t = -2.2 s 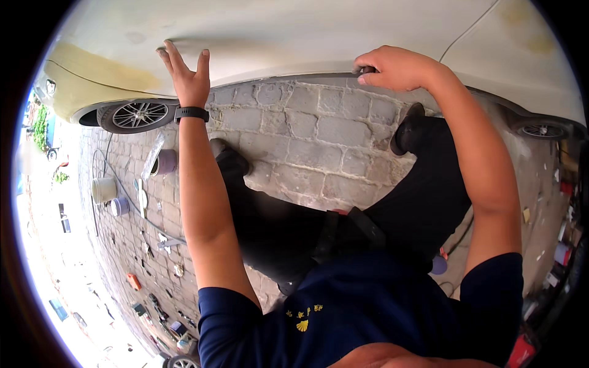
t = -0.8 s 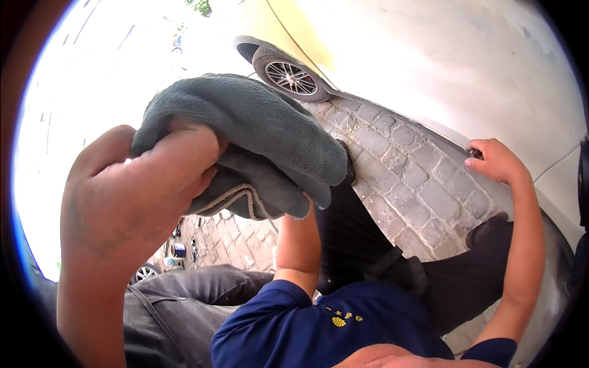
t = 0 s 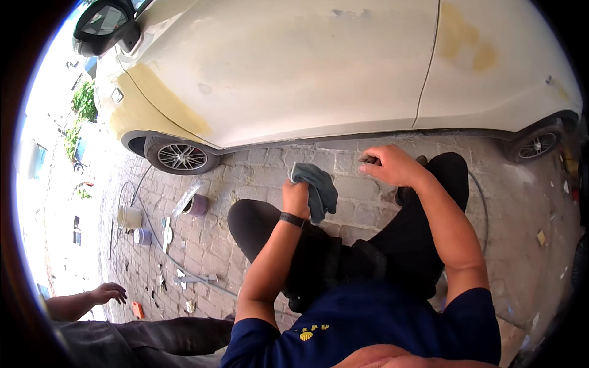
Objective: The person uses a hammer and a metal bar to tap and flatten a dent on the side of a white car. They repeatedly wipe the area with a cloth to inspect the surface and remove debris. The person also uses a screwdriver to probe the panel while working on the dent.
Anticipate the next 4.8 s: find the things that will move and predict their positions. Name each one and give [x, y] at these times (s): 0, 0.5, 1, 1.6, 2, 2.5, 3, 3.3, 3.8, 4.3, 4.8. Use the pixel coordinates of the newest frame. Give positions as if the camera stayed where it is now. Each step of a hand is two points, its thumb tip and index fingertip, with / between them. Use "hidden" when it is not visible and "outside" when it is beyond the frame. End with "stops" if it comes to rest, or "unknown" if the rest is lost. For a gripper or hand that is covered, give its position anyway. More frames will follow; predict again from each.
blue-grey cloth: [316, 189] [332, 173] [354, 173] [372, 157] [323, 163] [286, 206] [317, 209] [330, 201] [286, 176] [272, 180] [296, 179]
small dark sanding block: [370, 160] [356, 170] hidden hidden hidden hidden hidden hidden hidden hidden hidden
left hand: [309, 176]/[311, 169] [319, 162]/[334, 158] [333, 143]/[320, 128] [391, 202]/[379, 163] [328, 162]/[340, 147] [366, 165]/[351, 153] [392, 220]/[396, 199] [350, 186]/[342, 170] [310, 155]/[323, 163] [273, 166]/[292, 166] [329, 172]/[324, 168]
right hand: [362, 171]/[362, 162] [353, 154]/[347, 160] [333, 156]/[323, 143] [379, 143]/[368, 145] [364, 145]/[358, 134] [358, 151]/[344, 148] [364, 164]/[358, 153] [359, 169]/[359, 150] [343, 189]/[341, 170] [338, 177]/[320, 173] [346, 184]/[333, 175]

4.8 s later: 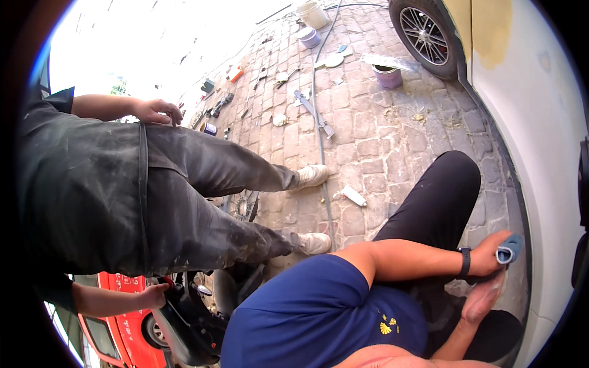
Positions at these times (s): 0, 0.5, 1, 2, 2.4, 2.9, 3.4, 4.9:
blue-grey cloth: [509, 248] [504, 237] [499, 251] hidden hidden hidden [546, 64] hidden
left hand: [507, 256]/[510, 248] [511, 200]/[526, 221] [509, 228]/[509, 237] [531, 238]/[537, 234] [535, 202]/[537, 216] [532, 211]/[536, 217] [526, 199]/[529, 204] [526, 223]/[529, 226]
right hand: [500, 288]/[503, 256] [530, 302]/[527, 254] [488, 297]/[496, 250] unknown

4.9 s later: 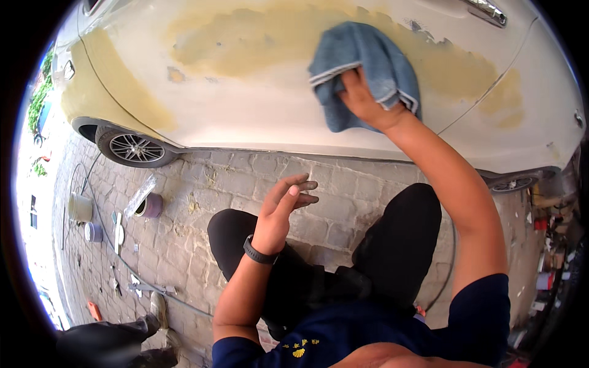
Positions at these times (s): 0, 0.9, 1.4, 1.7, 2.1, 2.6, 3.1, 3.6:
blue-grey cloth: [364, 74] [333, 92] [454, 109] [361, 115] [187, 86] [324, 122] [501, 170] outside
left hand: [294, 188]/[305, 177] [266, 185]/[273, 173] [254, 193]/[265, 180] [263, 183]/[275, 170] [248, 191]/[255, 176] [244, 188]/[249, 170] [271, 171]/[275, 159] [275, 171]/[276, 161]
right hand: [338, 89]/[330, 54] [320, 96]/[313, 80] [443, 107]/[449, 86] [354, 114]/[346, 93] [151, 76]/[141, 65] [325, 135]/[314, 118] [522, 150]/[520, 149] outside

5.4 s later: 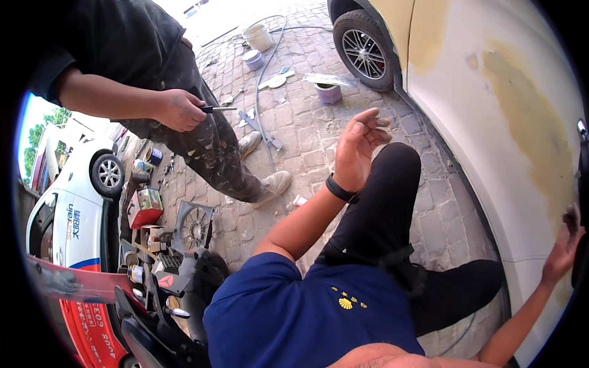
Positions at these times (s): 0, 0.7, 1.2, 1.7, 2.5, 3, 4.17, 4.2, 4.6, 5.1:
metal body hammer: [456, 331] [456, 331] [418, 322] [434, 324] [472, 328] [474, 224] [463, 210] [467, 210] [475, 203] [476, 195]
black-handled screwdriver: [208, 109] [252, 58] [343, 85] [300, 109] [299, 104] [250, 99] [181, 103] stops
left hand: [356, 125]/[377, 111] [301, 74]/[317, 61] [373, 88]/[384, 95] [328, 106]/[331, 104] [319, 101]/[325, 95] [267, 94]/[271, 87] [268, 128]/[263, 131] [260, 131]/[255, 133] [245, 113]/[245, 118] [442, 113]/[446, 105]
right hand: [562, 226]/[573, 209] [512, 293]/[512, 285] [401, 329]/[402, 334] [395, 327]/[393, 332] [460, 322]/[452, 328] [492, 234]/[501, 234] [469, 227]/[480, 232] [469, 227]/[480, 232] [472, 217]/[473, 222] [475, 206]/[474, 220]

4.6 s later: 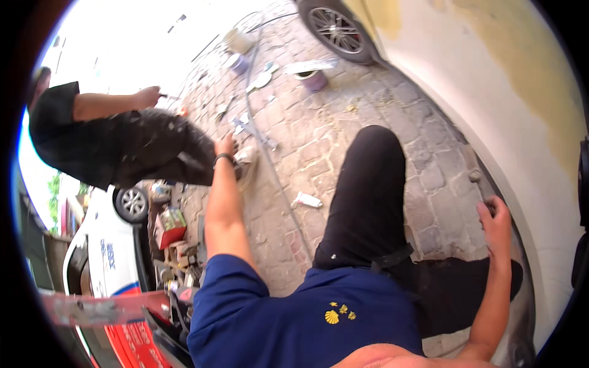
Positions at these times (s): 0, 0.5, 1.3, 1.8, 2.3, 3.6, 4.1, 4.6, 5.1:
metal body hammer: [480, 187] [484, 179] [481, 194] [478, 197] [477, 201] [522, 211] [505, 204] [525, 246] [511, 281]
green-handled screwdriver: hidden hidden hidden hidden hidden [115, 148] [133, 128] [525, 198] [577, 202]
left hand: [230, 132]/[232, 135] [405, 86]/[411, 73] unknown
right hand: [479, 204]/[482, 209] [477, 193]/[481, 208] [476, 219]/[479, 227] [473, 218]/[477, 223] [470, 221]/[475, 226] [520, 206]/[502, 221] [503, 206]/[488, 224] [517, 250]/[492, 253] [503, 284]/[482, 277]

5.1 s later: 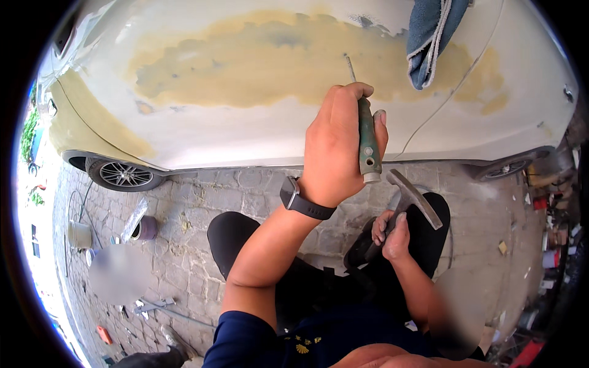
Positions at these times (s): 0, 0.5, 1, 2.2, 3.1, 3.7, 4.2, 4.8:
metal body hammer: [407, 202] [414, 207] [405, 252] [420, 256] [418, 260] [408, 281] [389, 258] [336, 247]
green-handled screwdriver: [365, 131] [358, 131] [368, 134] [346, 149] [342, 145] [353, 164] [187, 163] [132, 168]
left hand: [374, 116]/[368, 92] [372, 109]/[365, 87] [383, 106]/[374, 89] [382, 87]/[403, 118] [370, 85]/[389, 114] [385, 103]/[399, 132] [243, 80]/[278, 97] [160, 106]/[181, 114]
right hand: [404, 211]/[383, 229] [409, 223]/[386, 232] [389, 248]/[384, 235] [392, 240]/[398, 237] [389, 259]/[388, 244] [375, 253]/[384, 249] [357, 266]/[362, 241] [305, 261]/[324, 233]

